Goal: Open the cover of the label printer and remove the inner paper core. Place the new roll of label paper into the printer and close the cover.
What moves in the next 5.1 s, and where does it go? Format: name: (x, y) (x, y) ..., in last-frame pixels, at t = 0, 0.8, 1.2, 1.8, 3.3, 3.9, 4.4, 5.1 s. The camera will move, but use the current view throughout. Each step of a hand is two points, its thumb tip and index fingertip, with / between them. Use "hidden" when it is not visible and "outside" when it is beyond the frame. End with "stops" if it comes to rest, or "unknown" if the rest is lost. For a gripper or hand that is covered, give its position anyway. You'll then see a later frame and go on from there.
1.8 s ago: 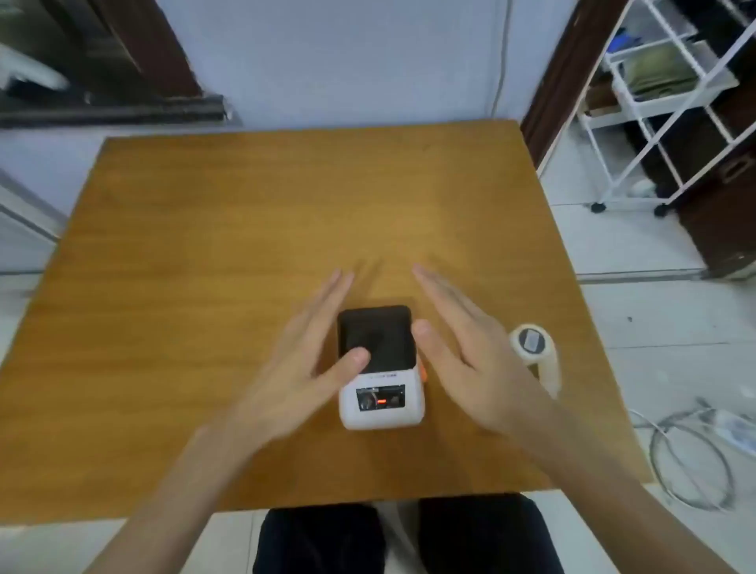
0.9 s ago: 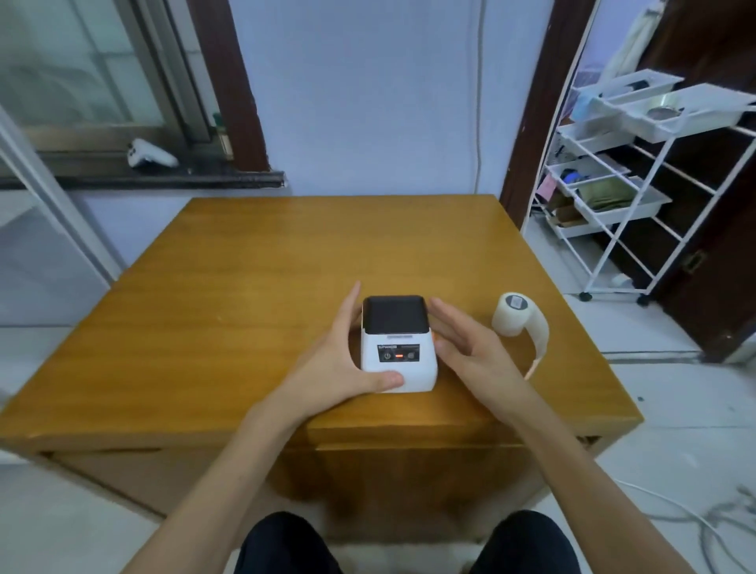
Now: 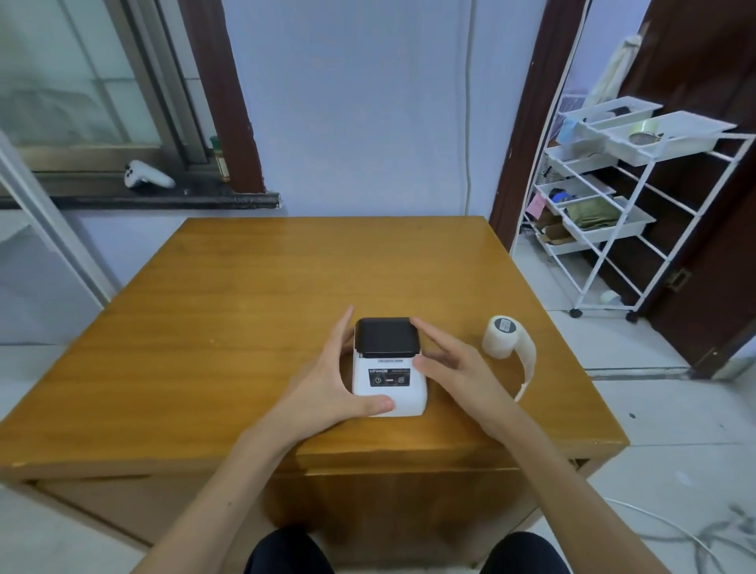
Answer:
small white paper core: hidden (386, 350) (380, 349) (381, 339) (443, 301) stops
roll of white label paper: (501, 336) (501, 336) (501, 336) (501, 336) (500, 334) (496, 335) (499, 334) (455, 314)
left hand: (400, 407)/(355, 299) (401, 405)/(354, 298) (398, 406)/(355, 301) (398, 405)/(357, 300) (397, 405)/(370, 312) (397, 403)/(370, 311) (397, 404)/(369, 313) (397, 404)/(380, 321)
right hand: (413, 354)/(410, 313) (418, 275)/(419, 294) (383, 349)/(378, 340) (385, 342)/(383, 347) (526, 313)/(514, 329) (503, 349)/(502, 313) (490, 340)/(500, 314) (457, 302)/(444, 287)

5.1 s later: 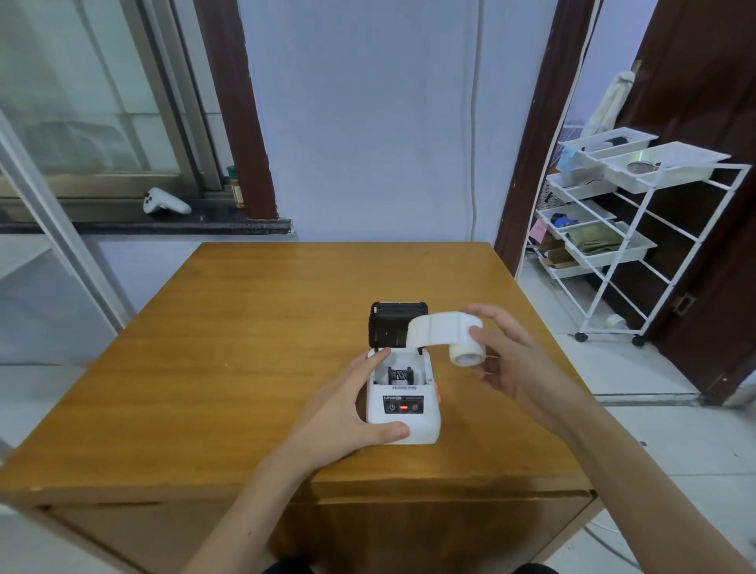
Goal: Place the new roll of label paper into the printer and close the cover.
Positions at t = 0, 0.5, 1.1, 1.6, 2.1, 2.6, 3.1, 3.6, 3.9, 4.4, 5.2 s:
roll of white label paper: (467, 342) (441, 348) (433, 365) (432, 357) (413, 353) (411, 365) (408, 361) (409, 368) (406, 369) (403, 370) (404, 363)
left hand: (410, 432)/(393, 347) (412, 431)/(399, 355) (415, 430)/(405, 355) (413, 430)/(403, 363) (411, 428)/(402, 361) (410, 427)/(386, 372) stops
right hand: (469, 330)/(456, 315) (438, 372)/(428, 332) (425, 366)/(420, 357) (424, 347)/(412, 341) (410, 337)/(393, 340) (408, 356)/(391, 357) (412, 354)/(397, 351) (404, 375)/(399, 354) (407, 364)/(398, 358) (402, 369)/(399, 361) (405, 358)/(403, 342)

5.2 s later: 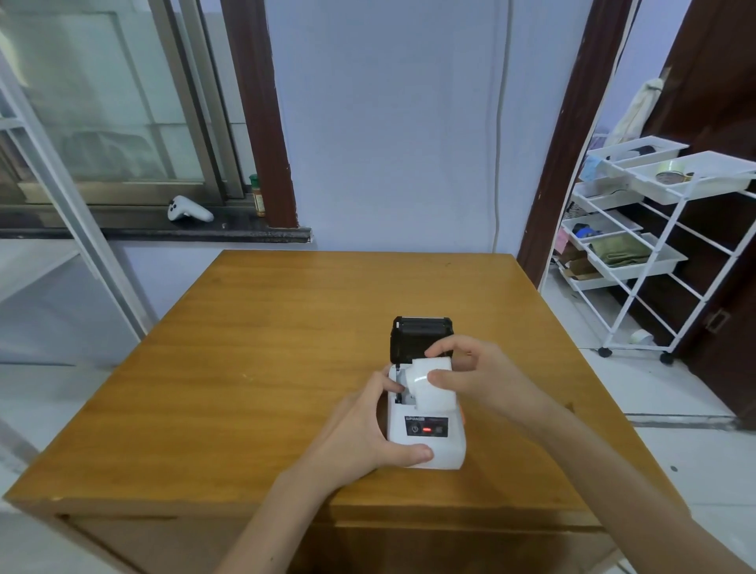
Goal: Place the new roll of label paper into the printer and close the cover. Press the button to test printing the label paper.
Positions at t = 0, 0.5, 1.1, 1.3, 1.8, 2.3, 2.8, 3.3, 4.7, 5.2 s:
left hand: (435, 451)/(407, 389) (438, 452)/(409, 387) (435, 451)/(409, 384) (435, 454)/(409, 383) (434, 453)/(409, 387) (438, 455)/(421, 382) (436, 459)/(401, 362) (436, 458)/(419, 375) (438, 456)/(400, 352) (443, 455)/(395, 348)
right hand: (429, 377)/(427, 359) (421, 396)/(409, 382) (428, 390)/(421, 390) (429, 384)/(419, 378) (448, 395)/(427, 385) (470, 352)/(454, 353) (445, 341)/(426, 345) (438, 386)/(429, 357) (440, 416)/(455, 358) (456, 396)/(461, 355)

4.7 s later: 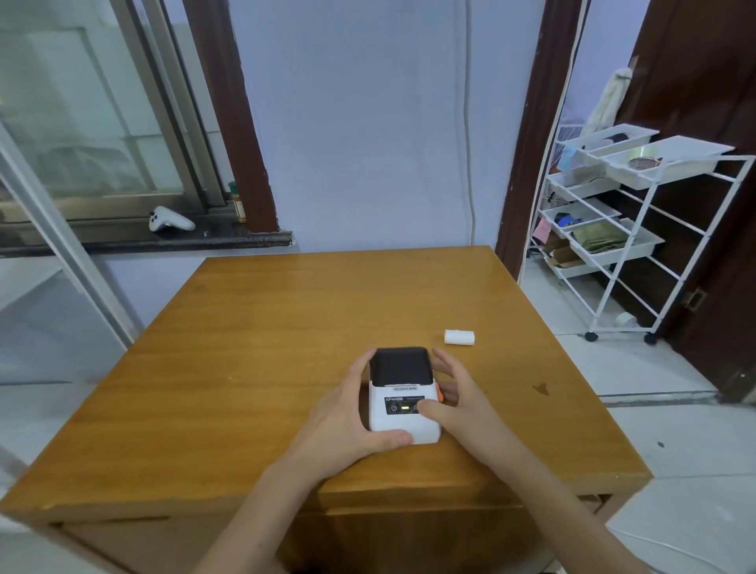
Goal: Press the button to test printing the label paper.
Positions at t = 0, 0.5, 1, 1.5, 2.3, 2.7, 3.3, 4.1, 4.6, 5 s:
left hand: (414, 440)/(376, 344) (419, 439)/(371, 340) (421, 438)/(402, 362) (416, 434)/(394, 357) (417, 433)/(393, 358) (416, 431)/(392, 356) (417, 432)/(396, 360) (418, 437)/(392, 355) (416, 430)/(389, 353) (417, 432)/(395, 359)
right hand: (417, 403)/(431, 347) (431, 382)/(435, 344) (430, 384)/(429, 352) (429, 382)/(428, 352) (429, 380)/(428, 350) (430, 379)/(427, 350) (426, 382)/(425, 350) (430, 380)/(425, 351) stops

